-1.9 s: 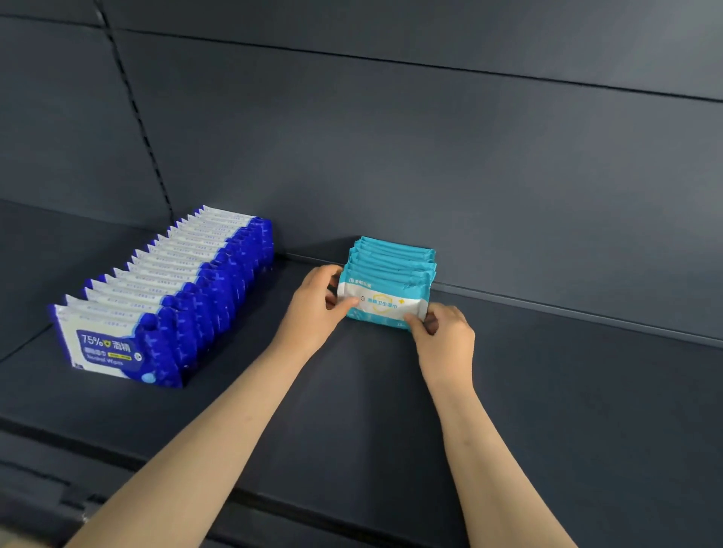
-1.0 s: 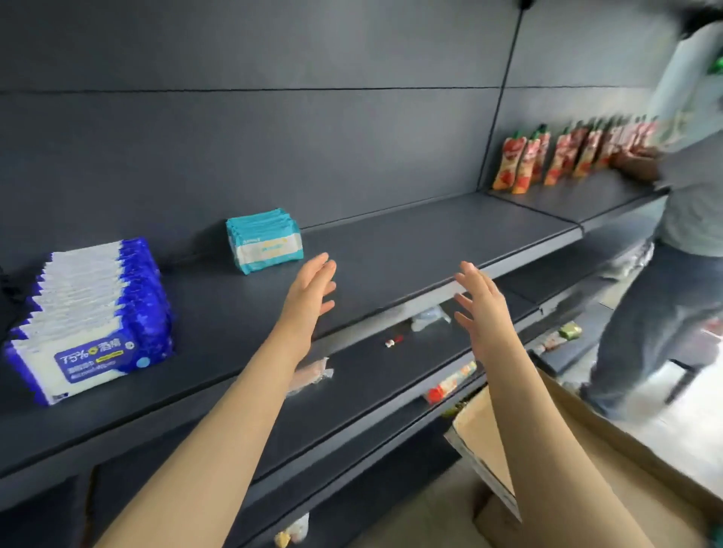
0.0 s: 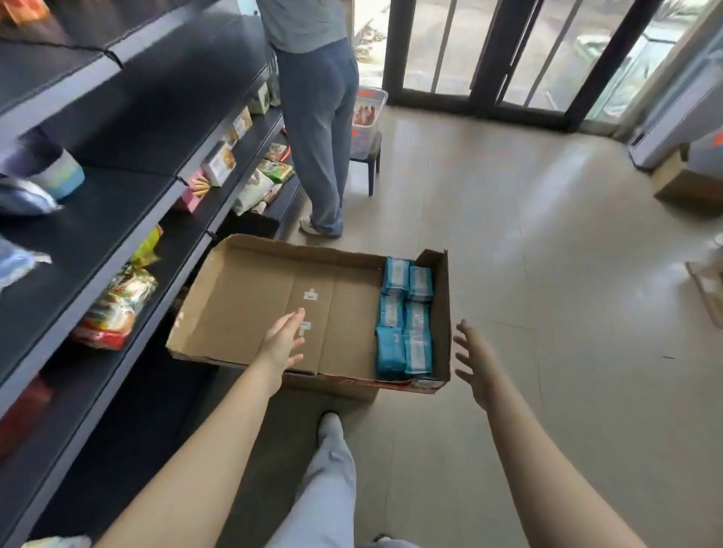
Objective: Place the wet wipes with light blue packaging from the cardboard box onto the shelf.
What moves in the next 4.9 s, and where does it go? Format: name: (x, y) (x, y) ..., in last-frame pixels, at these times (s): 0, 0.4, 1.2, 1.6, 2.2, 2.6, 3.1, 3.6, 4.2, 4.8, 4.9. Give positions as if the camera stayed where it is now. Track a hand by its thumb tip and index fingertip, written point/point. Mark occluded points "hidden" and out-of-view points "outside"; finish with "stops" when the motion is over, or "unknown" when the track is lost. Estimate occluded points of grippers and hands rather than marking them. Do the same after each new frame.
light blue wet wipes pack: (396, 275) (396, 275) (398, 271) (398, 273) (384, 278) (359, 262) (267, 269) outside hidden outside outside
light blue wet wipes pack: (420, 281) (420, 281) (418, 275) (418, 278) (415, 276) (405, 260) (345, 211) outside outside outside outside
left hand: (302, 310)/(302, 312) (342, 261)/(341, 270) (392, 270)/(386, 272) (390, 275)/(388, 275) (378, 280)/(373, 280) (351, 270)/(355, 265) (262, 278)/(252, 272) outside unknown
right hand: (463, 324)/(453, 330) (443, 261)/(443, 276) (424, 274)/(428, 283) (420, 282)/(429, 286) (421, 280)/(424, 281) (413, 264)/(417, 263) (357, 210)/(345, 214) outside outside outside outside

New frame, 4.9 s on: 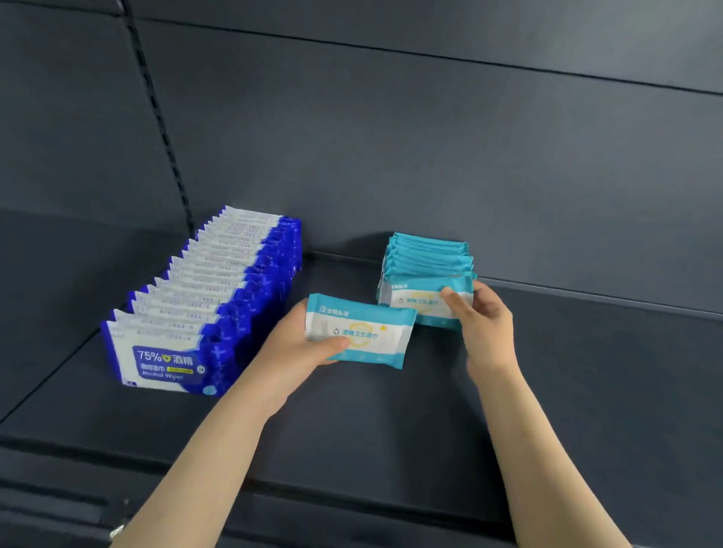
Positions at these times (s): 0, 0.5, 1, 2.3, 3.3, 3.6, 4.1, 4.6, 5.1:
light blue wet wipes pack: (359, 330) (422, 310) (424, 312) (424, 294) stops
left hand: (346, 343)/(341, 312) (408, 308)/(384, 298) (396, 312)/(400, 269) outside unknown
right hand: (447, 290)/(447, 282) (478, 283)/(467, 277) (451, 321)/(468, 301) outside unknown

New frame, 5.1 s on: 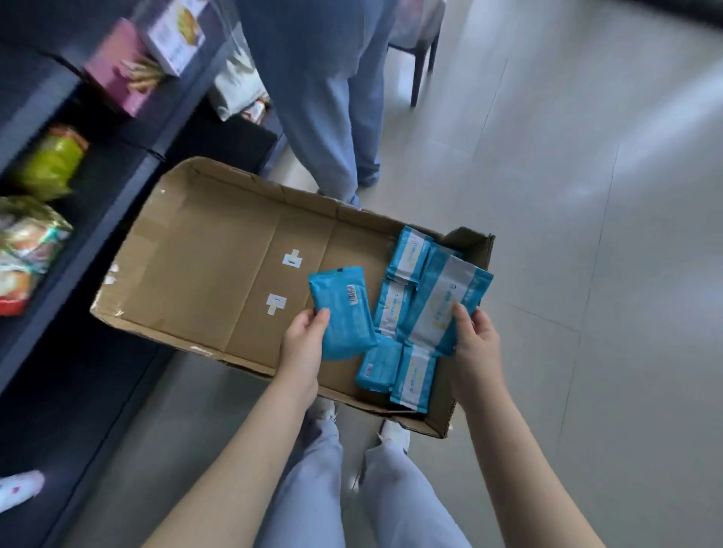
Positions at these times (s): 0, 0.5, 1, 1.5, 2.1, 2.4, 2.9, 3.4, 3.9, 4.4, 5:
light blue wet wipes pack: (342, 312) outside hidden hidden hidden hidden hidden hidden hidden hidden hidden
light blue wet wipes pack: (445, 301) (138, 279) hidden hidden hidden hidden hidden hidden hidden hidden hidden
right hand: (455, 306)/(446, 305) (130, 309)/(133, 275) unknown

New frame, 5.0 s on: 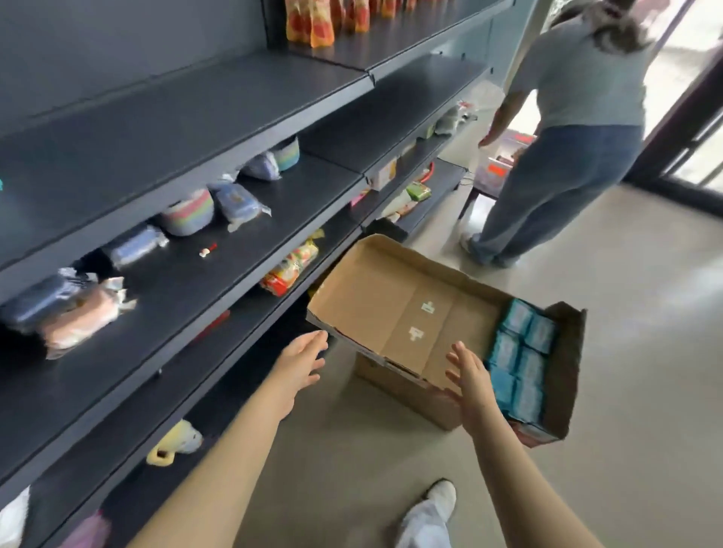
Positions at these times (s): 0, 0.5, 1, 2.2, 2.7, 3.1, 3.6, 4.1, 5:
light blue wet wipes pack: (500, 388) (500, 388) (500, 388) (498, 315) (429, 266) (162, 283) outside outside outside
light blue wet wipes pack: (526, 401) (526, 401) (526, 401) (547, 343) (504, 260) (294, 228) (36, 230) outside outside
left hand: (323, 331)/(325, 332) (466, 328)/(464, 334) (499, 368)/(488, 372) (512, 301)/(500, 311) (428, 243)/(432, 248) (143, 261)/(163, 255) outside outside outside
right hand: (455, 341)/(451, 346) (553, 365)/(545, 372) (542, 385)/(543, 396) (555, 342)/(552, 345) (505, 263)/(503, 252) (302, 229)/(309, 223) (50, 212)/(63, 210) outside outside

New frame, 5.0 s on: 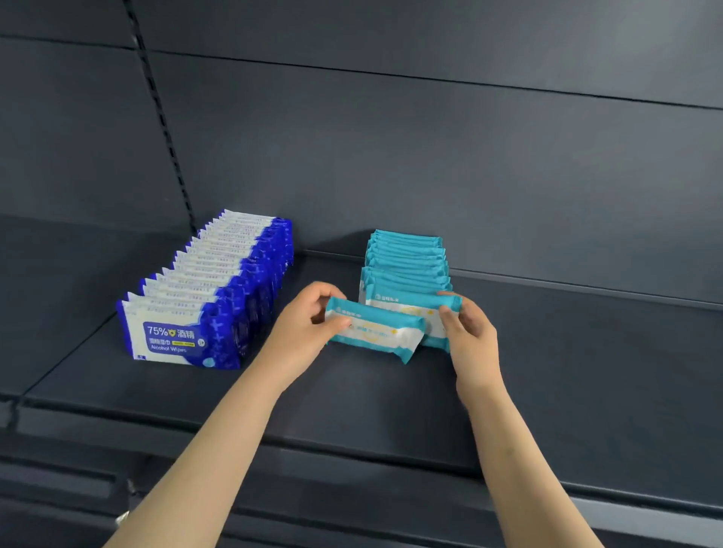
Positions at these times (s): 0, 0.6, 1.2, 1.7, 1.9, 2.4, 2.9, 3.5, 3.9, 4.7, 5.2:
light blue wet wipes pack: (375, 329) (397, 316) stops
left hand: (345, 317)/(342, 303) (368, 306)/(359, 277) (345, 287)/(328, 260) (395, 485)/(409, 445) outside unknown
right hand: (444, 310)/(436, 294) (428, 320)/(443, 294) (478, 304)/(479, 291) outside unknown

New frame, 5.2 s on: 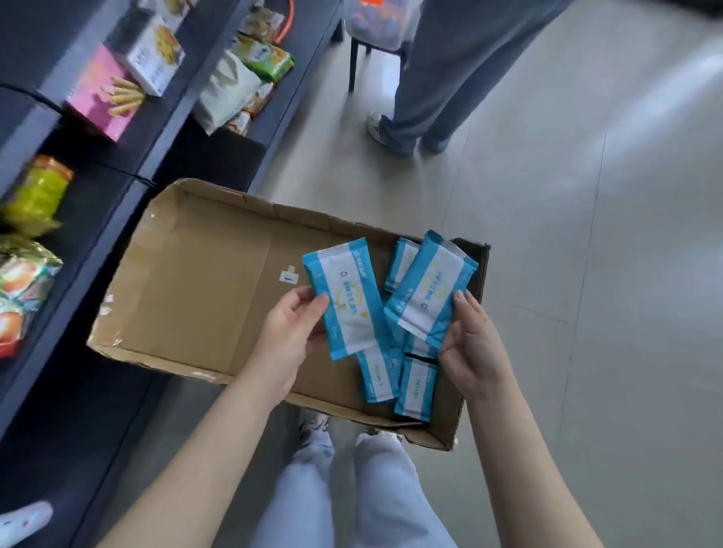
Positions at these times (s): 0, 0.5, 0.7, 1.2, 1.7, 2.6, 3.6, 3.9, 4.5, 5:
light blue wet wipes pack: (346, 297) outside outside hidden hidden hidden hidden hidden hidden hidden
light blue wet wipes pack: (432, 288) (156, 343) outside hidden hidden hidden hidden hidden hidden hidden
left hand: (324, 297)/(328, 290) outside unknown
right hand: (450, 295)/(435, 285) (102, 321)/(126, 307) outside unknown

